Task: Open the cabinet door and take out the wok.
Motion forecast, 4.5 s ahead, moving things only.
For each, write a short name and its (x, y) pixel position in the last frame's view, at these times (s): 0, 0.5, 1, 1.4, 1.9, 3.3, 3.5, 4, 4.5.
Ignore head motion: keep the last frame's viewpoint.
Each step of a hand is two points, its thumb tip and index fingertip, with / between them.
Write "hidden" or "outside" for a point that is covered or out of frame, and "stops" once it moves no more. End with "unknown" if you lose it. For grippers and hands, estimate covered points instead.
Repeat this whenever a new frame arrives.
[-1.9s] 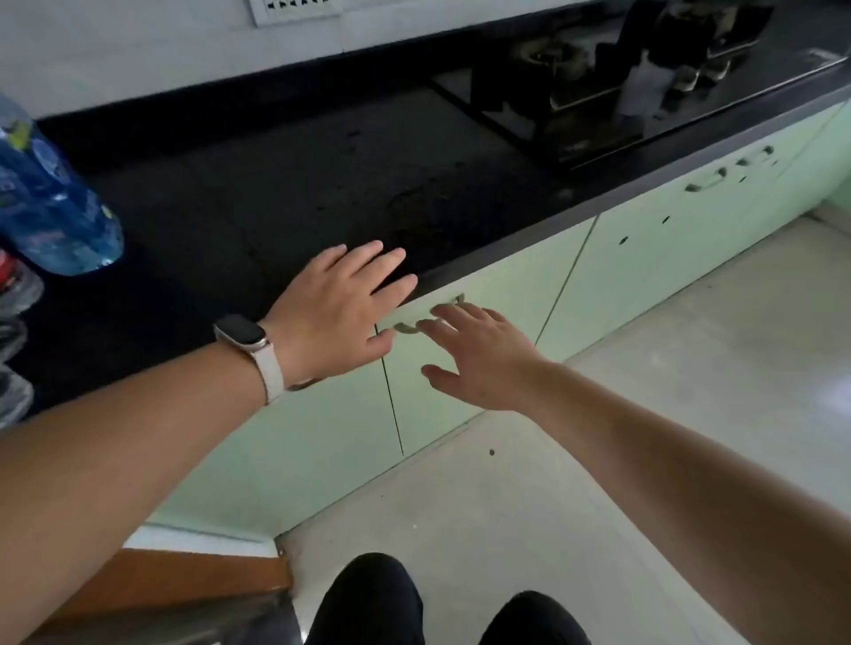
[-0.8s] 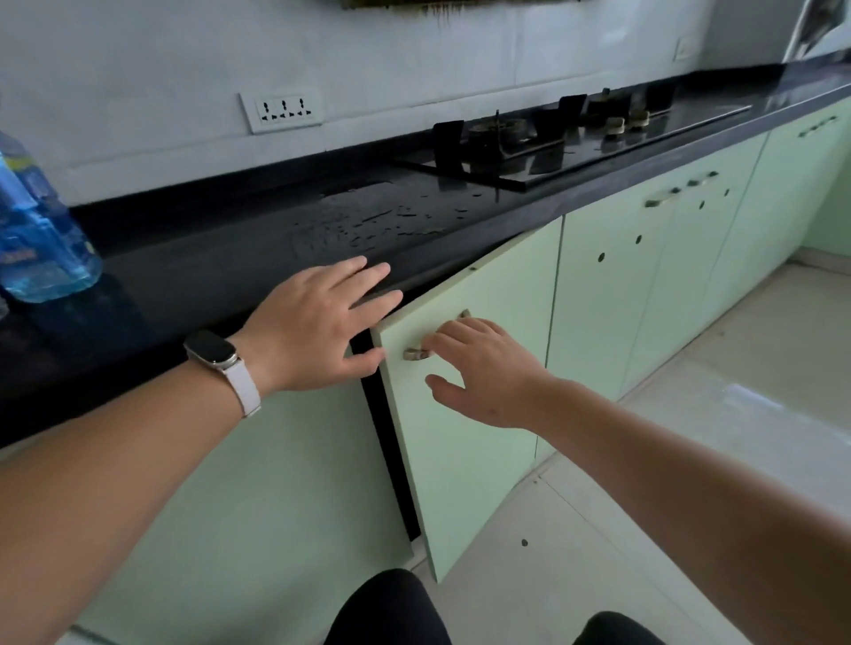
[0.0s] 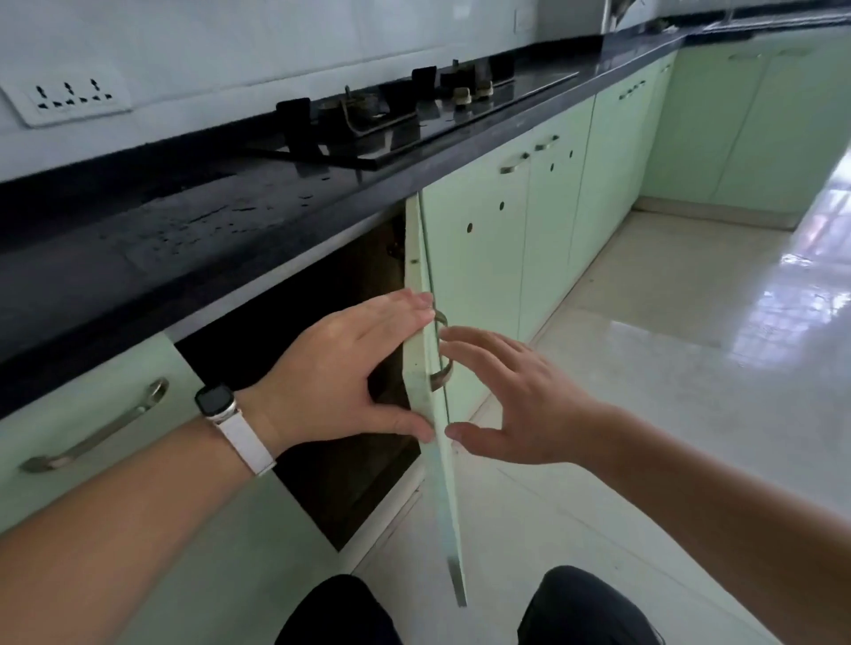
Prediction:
light green cabinet door: (432, 392) (500, 375) (517, 356) (534, 332) stops
black wok: hidden hidden hidden hidden (282, 307) (264, 325) (271, 330) (280, 330) (293, 339)
left hand: (435, 426)/(430, 306) (575, 365)/(565, 268) (584, 309)/(614, 235) (469, 329)/(484, 268) (241, 343)/(257, 281) (217, 327)/(232, 255) stops
right hand: (444, 422)/(440, 343) (586, 360)/(614, 279) (665, 297)/(696, 231) (572, 322)/(573, 277) (376, 390)/(369, 347) (355, 357)/(367, 360) (369, 376)/(373, 376) (374, 424)/(366, 418) (372, 466)/(370, 452)

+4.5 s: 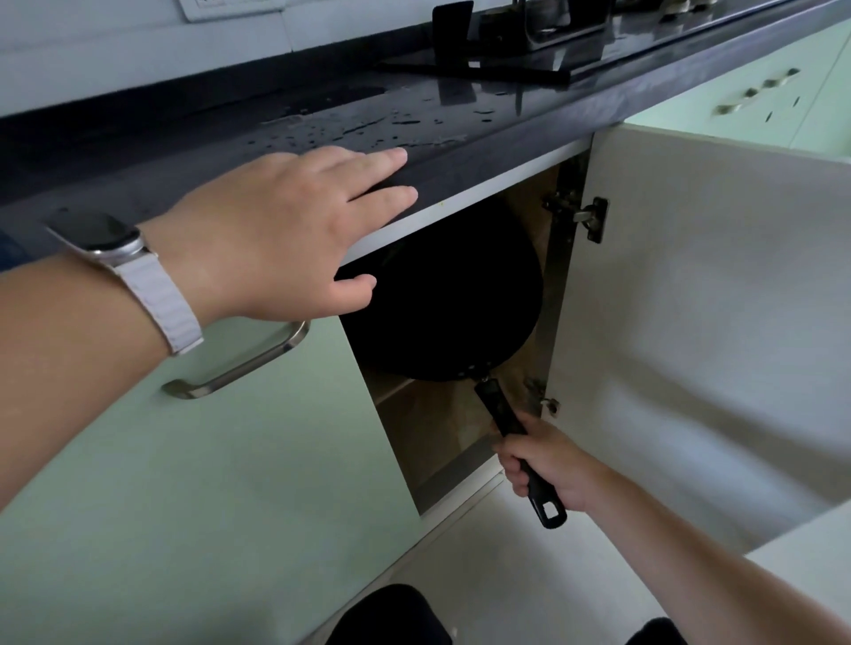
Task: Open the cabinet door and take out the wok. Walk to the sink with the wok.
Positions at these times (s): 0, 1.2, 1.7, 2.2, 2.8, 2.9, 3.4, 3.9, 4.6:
black wok: (439, 293) (558, 367) outside hidden hidden hidden hidden hidden hidden
left hand: (372, 270)/(403, 177) (357, 282)/(391, 197) (447, 387)/(485, 293) unknown
right hand: (493, 454)/(493, 438) outside unknown

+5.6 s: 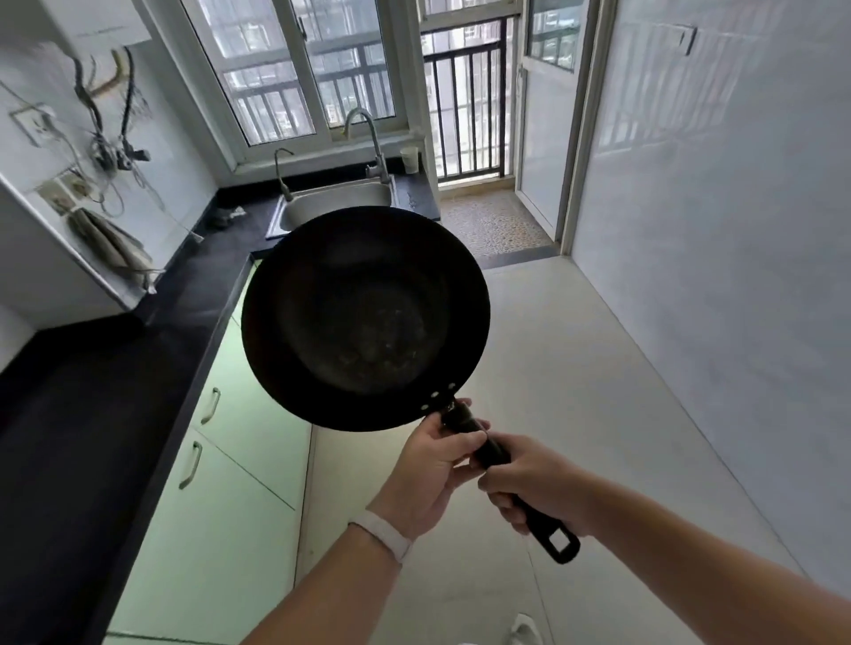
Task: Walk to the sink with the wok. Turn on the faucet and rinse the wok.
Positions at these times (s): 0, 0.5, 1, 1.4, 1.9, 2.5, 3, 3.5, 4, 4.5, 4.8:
black wok: (366, 319) (360, 253) (369, 194) (389, 171) (414, 139) (394, 145) (371, 161) (355, 165) (348, 168) stops
left hand: (479, 437)/(475, 408) (444, 323)/(440, 310) (420, 248)/(422, 242) (436, 220)/(437, 215) (467, 175)/(464, 172) (448, 160)/(445, 159) (419, 167)/(416, 168) (404, 166)/(401, 168) (393, 167)/(390, 170) (390, 169)/(388, 174) (383, 171)/(382, 175)
right hand: (489, 490)/(468, 472) (449, 352)/(440, 350) (416, 261)/(412, 256) (434, 230)/(429, 226) (472, 179)/(467, 177) (455, 168)/(449, 168) (429, 167)/(423, 170) (414, 165)/(410, 167) (396, 164)/(399, 170) stops

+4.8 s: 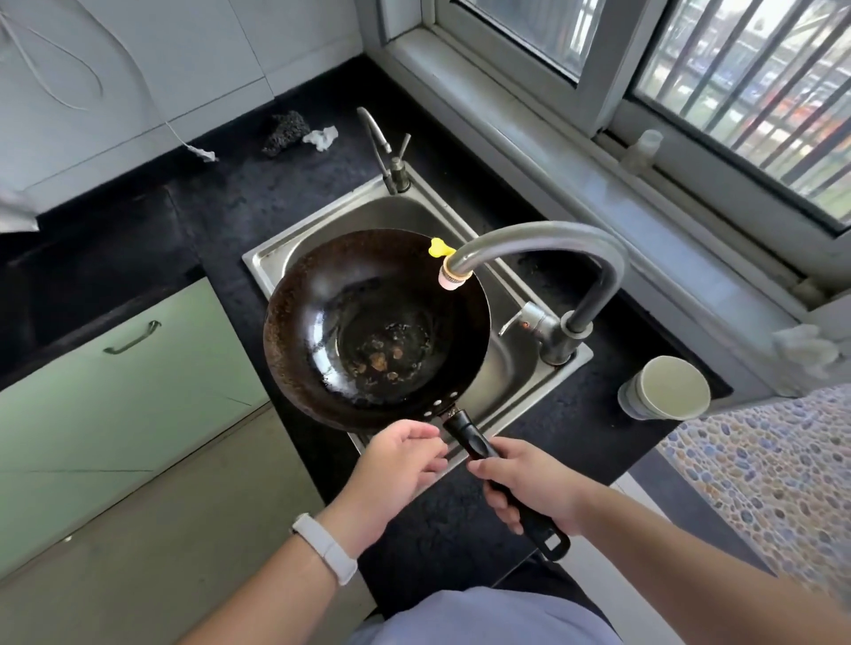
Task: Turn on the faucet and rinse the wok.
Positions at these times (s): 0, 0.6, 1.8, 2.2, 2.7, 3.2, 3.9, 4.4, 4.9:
black wok: (376, 331) (373, 332) (387, 327) (391, 326) (393, 325) (395, 323) (400, 326) (399, 326) (384, 320)
left hand: (437, 441)/(441, 431) (509, 334)/(504, 315) (495, 321)/(499, 312) (494, 319)/(500, 314) (494, 319)/(500, 313) (493, 320)/(499, 313) (494, 323)/(500, 316) (494, 337)/(486, 315) (410, 413)/(415, 408)
right hand: (469, 469)/(475, 474) (469, 472)/(474, 470) (473, 464)/(472, 458) (477, 461)/(478, 455) (477, 457)/(479, 453) (477, 457)/(475, 451) (481, 465)/(480, 457) (479, 463)/(477, 452) (464, 463)/(464, 446)

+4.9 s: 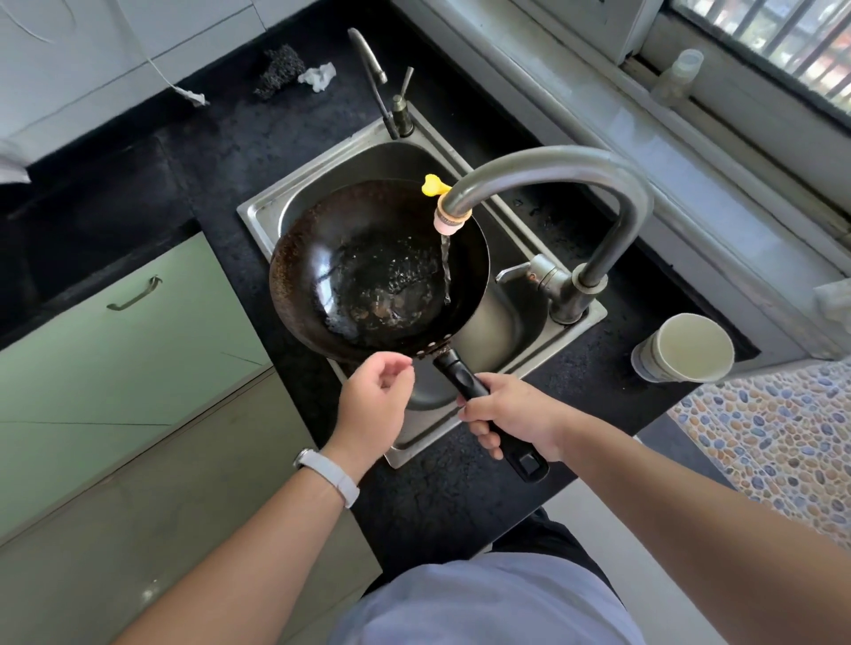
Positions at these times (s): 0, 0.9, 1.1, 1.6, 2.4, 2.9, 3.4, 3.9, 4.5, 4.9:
black wok: (379, 271) (345, 244) (346, 240) (341, 225) (340, 272) (357, 311) (336, 279) (336, 221) (341, 200) (368, 201)
left hand: (408, 370)/(413, 364) (460, 361)/(456, 339) (460, 359)/(455, 339) (460, 360)/(452, 339) (450, 387)/(445, 383) (464, 423)/(459, 416) (454, 395)/(455, 380) (458, 344)/(459, 324) (457, 322)/(456, 301) (465, 323)/(469, 301)
right hand: (463, 421)/(462, 404) (443, 381)/(442, 393) (441, 384)/(435, 393) (443, 384)/(435, 388) (438, 429)/(431, 432) (447, 466)/(445, 468) (446, 441)/(442, 440) (453, 383)/(455, 388) (462, 357)/(456, 355) (463, 353)/(468, 352)

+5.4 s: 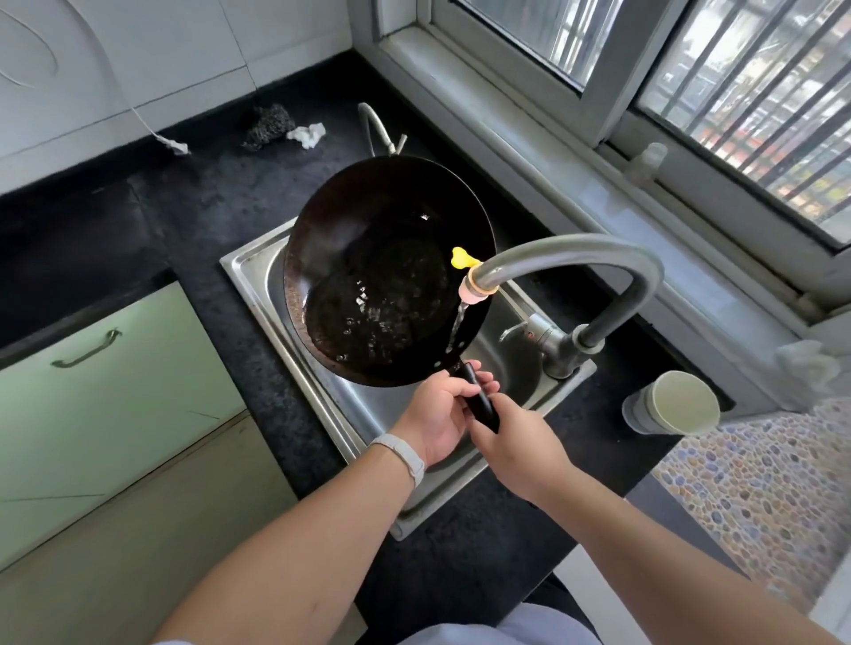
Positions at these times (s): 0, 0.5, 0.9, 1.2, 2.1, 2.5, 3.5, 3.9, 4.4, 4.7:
black wok: (390, 271) (400, 272) (385, 275) (368, 304) (399, 378) (405, 387) (386, 407) (401, 413) (383, 380) (375, 391)
left hand: (476, 393)/(484, 369) (482, 399)/(493, 374) (477, 405)/(482, 381) (469, 426)/(468, 407) (483, 476)/(477, 479) (485, 482)/(477, 488) (453, 535)/(438, 531) (461, 551)/(455, 536) (456, 541)/(451, 518) (450, 556)/(449, 535)
right hand: (469, 413)/(481, 421) (478, 422)/(492, 419) (469, 431)/(477, 431) (463, 458)/(460, 459) (468, 521)/(456, 522) (472, 524)/(457, 531) (416, 581)/(417, 601) (433, 603)/(442, 624) (436, 618)/(442, 583) (434, 641)/(437, 602)

